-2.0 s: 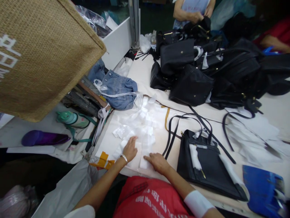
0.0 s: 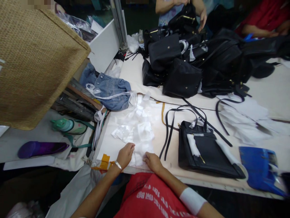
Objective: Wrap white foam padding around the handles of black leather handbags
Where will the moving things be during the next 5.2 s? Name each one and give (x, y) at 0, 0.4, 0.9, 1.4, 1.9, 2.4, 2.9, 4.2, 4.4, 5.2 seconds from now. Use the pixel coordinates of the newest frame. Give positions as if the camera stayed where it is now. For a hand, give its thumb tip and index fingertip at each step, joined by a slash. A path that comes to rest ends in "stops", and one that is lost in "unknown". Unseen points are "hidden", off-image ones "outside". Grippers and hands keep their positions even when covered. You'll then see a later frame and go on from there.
translucent plastic strap sleeve: (140, 156) (149, 156) (155, 148) (151, 149) (154, 146) (156, 142) (158, 138) (159, 137) (159, 138) (152, 139)
left hand: (135, 149)/(137, 147) (147, 154)/(146, 155) (156, 149)/(155, 148) (151, 144)/(151, 146) (153, 144)/(153, 145) (156, 142)/(155, 144) (159, 136)/(158, 139) (159, 132)/(159, 135) (159, 134)/(160, 136) (153, 116)/(154, 116)
right hand: (146, 159)/(146, 159) (153, 155)/(154, 157) (159, 146)/(159, 152) (160, 154)/(162, 157) (165, 139)/(164, 140) (164, 138)/(162, 140) (166, 136)/(164, 136) (164, 132)/(164, 135) (162, 134)/(163, 136) (164, 134)/(166, 135)

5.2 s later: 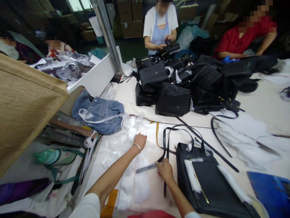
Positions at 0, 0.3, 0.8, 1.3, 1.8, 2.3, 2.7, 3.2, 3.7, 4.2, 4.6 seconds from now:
translucent plastic strap sleeve: (141, 133) (142, 154) (143, 178) (149, 197) (150, 200) (137, 197) (145, 193) (147, 193) (151, 190) (152, 186) (156, 174)
left hand: (145, 141)/(146, 141) (141, 153)/(141, 154) (141, 180)/(142, 180) (147, 200)/(147, 200) (149, 200)/(147, 200) (139, 195)/(137, 199) (147, 190)/(147, 194) (148, 188)/(149, 193) (150, 187)/(149, 190) (151, 181)/(150, 185) (155, 173)/(153, 178)
right hand: (159, 162)/(161, 162) (154, 162)/(156, 161) (149, 176)/(151, 167) (151, 195)/(153, 200) (153, 191)/(155, 200) (162, 187)/(164, 189) (164, 182)/(165, 182) (161, 183)/(163, 186) (159, 179)/(159, 181) (160, 173)/(158, 172) (163, 168)/(159, 166)

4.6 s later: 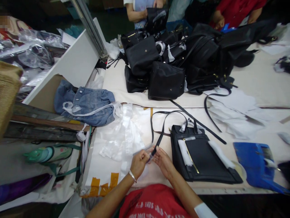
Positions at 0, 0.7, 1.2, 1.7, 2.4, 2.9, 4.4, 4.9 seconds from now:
black leather handbag with white padding: (198, 156) (198, 156) (198, 156) (198, 156) (207, 162) (216, 172) (216, 170) (219, 170)
translucent plastic strap sleeve: (141, 151) (135, 155) (148, 145) (160, 161) (182, 206) outside (183, 206) (185, 214)
translucent plastic strap sleeve: (151, 156) (153, 145) (150, 145) (161, 163) (188, 215) outside (190, 217) outside
left hand: (150, 155)/(149, 160) (150, 144)/(151, 144) (149, 141)/(148, 141) (157, 161)/(159, 163) outside outside (189, 212)/(187, 213) (185, 213)/(183, 213)
right hand: (157, 150)/(153, 149) (155, 143)/(155, 145) (154, 140)/(156, 137) (162, 164)/(159, 158) (199, 199)/(191, 188) outside/(195, 212) (198, 206)/(187, 195) (205, 199)/(192, 195)

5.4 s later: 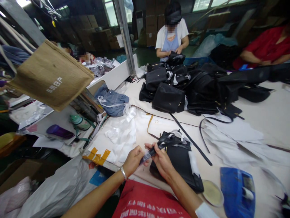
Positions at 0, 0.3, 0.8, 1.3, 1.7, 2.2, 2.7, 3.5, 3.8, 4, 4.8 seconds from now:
black leather handbag with white padding: (178, 162) (179, 161) (186, 155) (182, 154) (180, 156) (177, 157) (175, 158) (178, 157) stops
translucent plastic strap sleeve: (147, 156) (154, 153) (164, 146) (165, 141) (169, 140) (158, 148) (145, 156) (149, 158) stops
translucent plastic strap sleeve: (148, 157) (155, 154) (165, 147) (166, 142) (169, 140) (158, 148) (146, 157) (150, 159) stops
left hand: (145, 152)/(143, 156) (152, 149)/(151, 153) (164, 143)/(162, 145) (164, 140)/(163, 141) (169, 139)/(169, 143) unknown
right hand: (159, 144)/(155, 144) (170, 139)/(165, 140) (174, 136)/(169, 139) (178, 133)/(176, 131) (171, 139)/(169, 141) (173, 139)/(170, 138) (172, 140)/(169, 140) (181, 139)/(176, 135) (175, 137)/(171, 136) (173, 138)/(171, 139) (177, 136)/(173, 134)

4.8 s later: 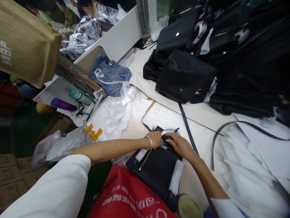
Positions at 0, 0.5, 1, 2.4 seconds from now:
black leather handbag with white padding: (158, 167) (158, 167) (157, 168) (134, 168)
translucent plastic strap sleeve: (125, 157) (128, 155) (131, 153) (138, 156)
translucent plastic strap sleeve: (125, 158) (128, 156) (131, 154) (138, 159)
left hand: (160, 142)/(159, 140) (165, 146)/(164, 144) (163, 149)/(164, 146) (145, 124)/(143, 125)
right hand: (169, 140)/(166, 135) (169, 147)/(166, 143) (166, 146)/(165, 142) (135, 154)/(138, 155)

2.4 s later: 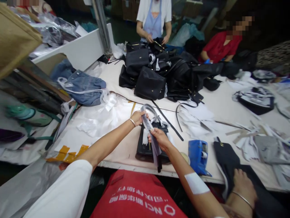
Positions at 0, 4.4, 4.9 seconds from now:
black leather handbag with white padding: (153, 142) (222, 101) (222, 101)
translucent plastic strap sleeve: (152, 133) (236, 111) (236, 111)
translucent plastic strap sleeve: (153, 135) (236, 112) (236, 112)
right hand: (152, 130)/(151, 132) (195, 108)/(192, 108) (167, 89)/(169, 84)

